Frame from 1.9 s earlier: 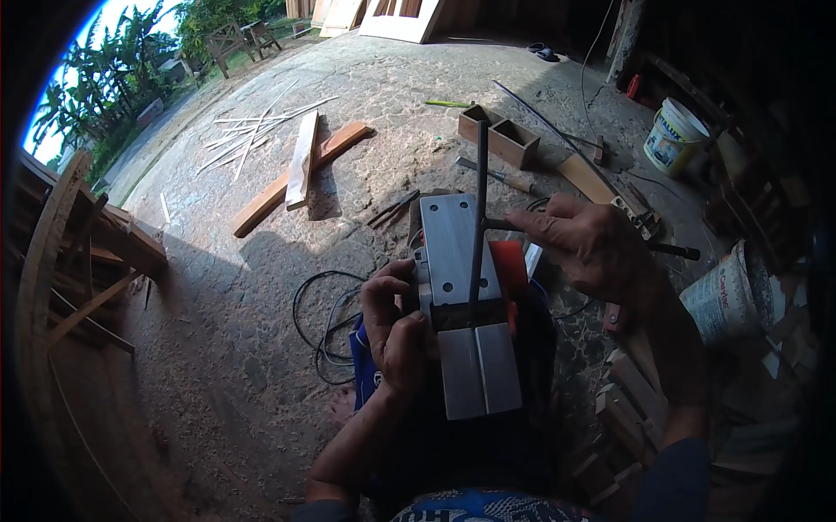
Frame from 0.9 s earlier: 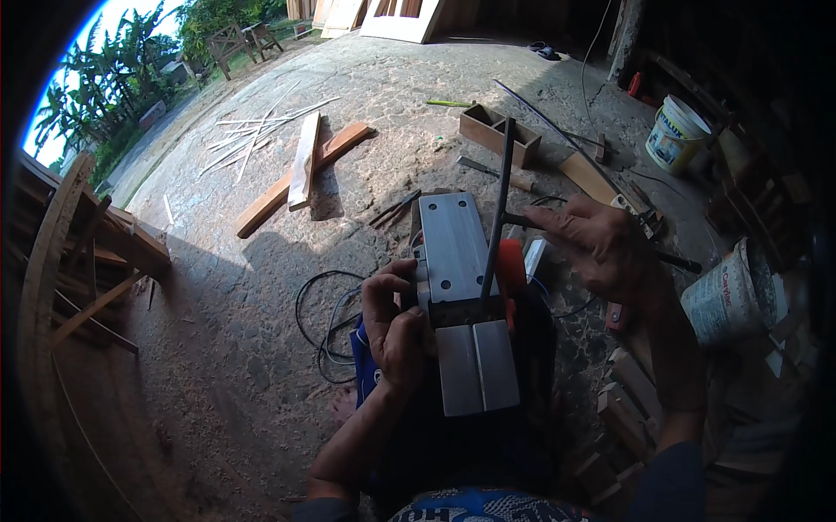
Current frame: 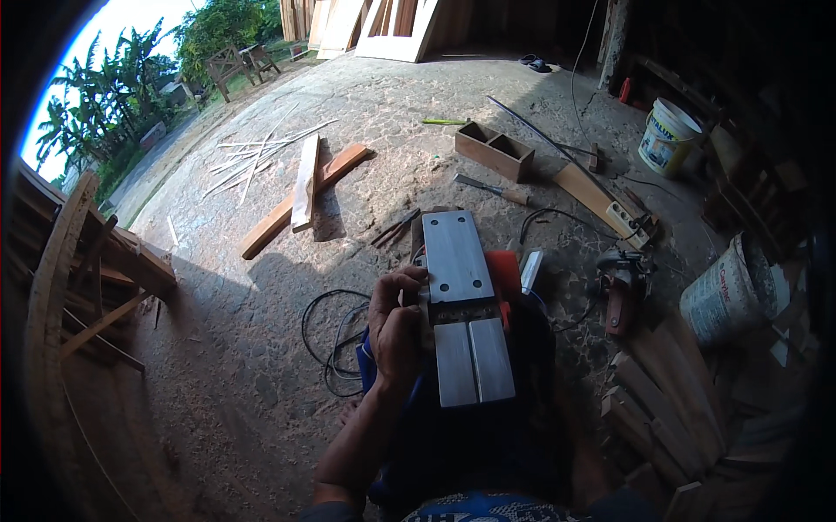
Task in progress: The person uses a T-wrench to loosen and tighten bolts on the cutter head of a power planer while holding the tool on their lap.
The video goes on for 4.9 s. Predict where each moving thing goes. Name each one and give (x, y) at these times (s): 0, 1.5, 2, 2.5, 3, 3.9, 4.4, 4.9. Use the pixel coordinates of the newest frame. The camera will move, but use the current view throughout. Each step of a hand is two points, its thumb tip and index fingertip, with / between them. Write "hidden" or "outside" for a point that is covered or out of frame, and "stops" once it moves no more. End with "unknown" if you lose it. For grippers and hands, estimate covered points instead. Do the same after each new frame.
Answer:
orange power planer with silver sole: (465, 307) (463, 310) (460, 299) (456, 272) (455, 267) stops
left hand: (414, 313)/(416, 288) (415, 311)/(411, 287) (410, 294)/(413, 282) (416, 269)/(413, 262) (415, 260)/(415, 253) (422, 262)/(412, 254) (413, 257)/(416, 244) (421, 257)/(417, 241)
right hand: (534, 369)/(533, 362) (447, 317)/(459, 305) (479, 261)/(482, 257) (491, 250)/(487, 260) stops

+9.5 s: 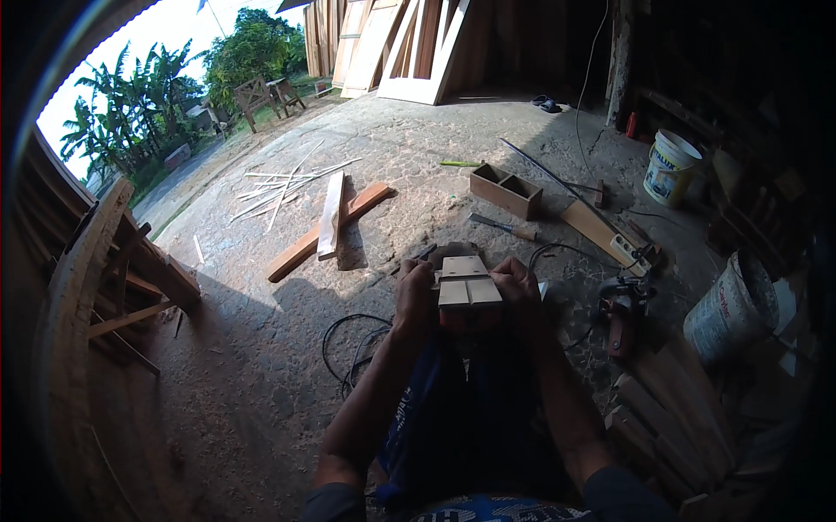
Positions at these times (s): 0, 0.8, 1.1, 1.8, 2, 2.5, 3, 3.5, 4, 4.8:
orange power planer with silver sole: (468, 286) (462, 286) (462, 286) (467, 285) (466, 285) (464, 286) (477, 321) stops
metal T-handle socket wrench: hidden hidden hidden hidden hidden (547, 319) (530, 237) (536, 224) (556, 241) (507, 238)
left hand: (437, 272)/(437, 270) (432, 274)/(429, 271) (422, 271)/(432, 268) (432, 271)/(432, 270) (428, 270)/(430, 269) (425, 275)/(429, 270) (436, 325)/(429, 308) (431, 330)/(424, 306) stops
right hand: (496, 274)/(496, 281) (563, 222)/(501, 237) (503, 264)/(500, 269) (538, 322)/(538, 326) (533, 386)/(532, 386) (546, 327)/(540, 325) (547, 251)/(536, 231) (552, 241)/(541, 218) (577, 133)/(562, 104) (526, 128)/(518, 94)

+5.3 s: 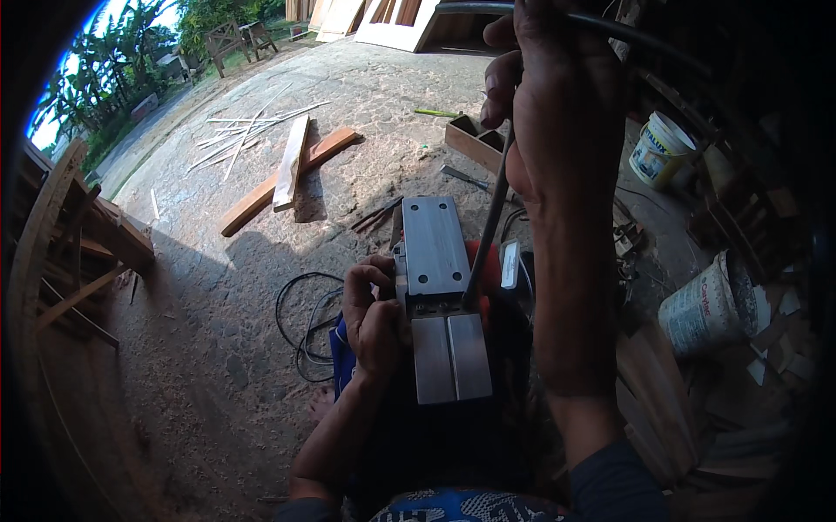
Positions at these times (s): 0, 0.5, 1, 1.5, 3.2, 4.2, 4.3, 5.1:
orange power planer with silver sole: (443, 300) (446, 300) (445, 299) (446, 299) (439, 263) (440, 252) stops
metal T-handle socket wrench: (500, 191) (499, 192) (483, 189) (474, 185) hidden hidden hidden hidden
left hand: (391, 311)/(383, 280) (394, 309)/(386, 281) (394, 309)/(387, 280) (396, 309)/(388, 281) (389, 254)/(400, 249) (399, 242)/(398, 238) (394, 242)/(399, 237) (393, 238)/(399, 235)
right hand: outside outside/(490, 14) outside outside/(466, 5) (510, 283)/(506, 280) (473, 241)/(470, 249) stops

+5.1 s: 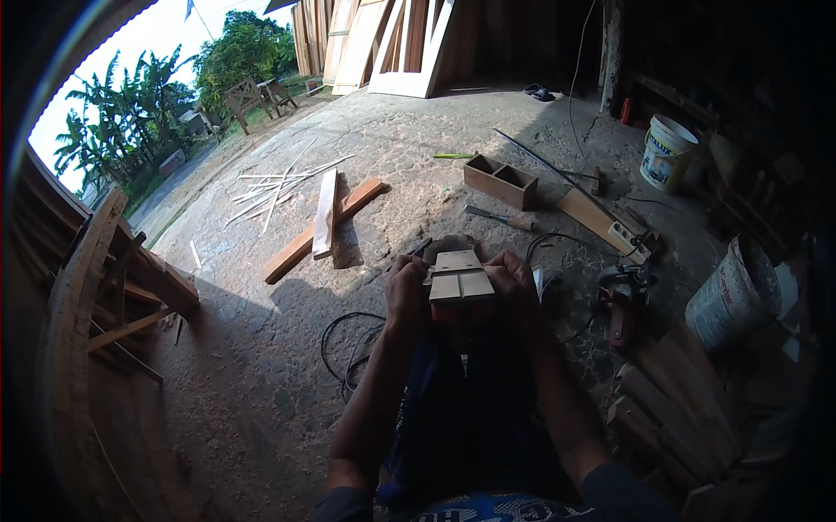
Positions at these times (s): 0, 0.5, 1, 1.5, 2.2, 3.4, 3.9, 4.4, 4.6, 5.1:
right hand: (489, 267)/(487, 274) (490, 268)/(489, 274) (490, 268)/(489, 274) (490, 269)/(489, 274) (493, 268)/(488, 272) (491, 268)/(488, 269) (489, 269)/(485, 268) (487, 268)/(483, 267) (518, 261)/(514, 259) (529, 376)/(535, 372)

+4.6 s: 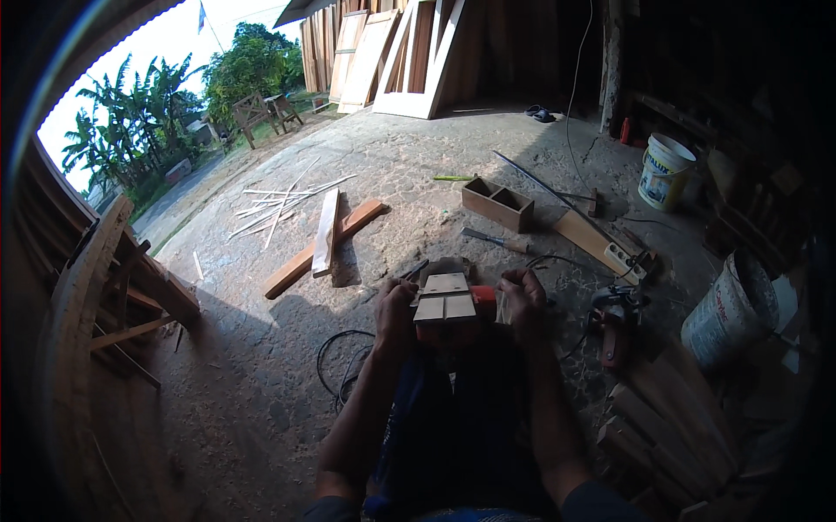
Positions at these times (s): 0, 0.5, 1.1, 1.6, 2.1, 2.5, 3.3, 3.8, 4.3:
orange power planer with silver sole: (447, 301) (448, 300) (457, 342) stops
metal T-handle socket wrench: hidden hidden (595, 297) (537, 208) (472, 240) (469, 237) (440, 249) (448, 237) (439, 233)
left hand: (413, 293)/(415, 291) (411, 295)/(416, 291) (415, 354)/(411, 331) (414, 355)/(407, 329) (413, 350)/(408, 327) stops
right hand: (507, 284)/(504, 282) (521, 397)/(527, 392) (596, 255)/(596, 244) (602, 61)/(556, 63) (514, 104)/(453, 99) (492, 105)/(447, 95) (420, 95)/(426, 79) (453, 93)/(427, 100) (437, 114)/(423, 103)

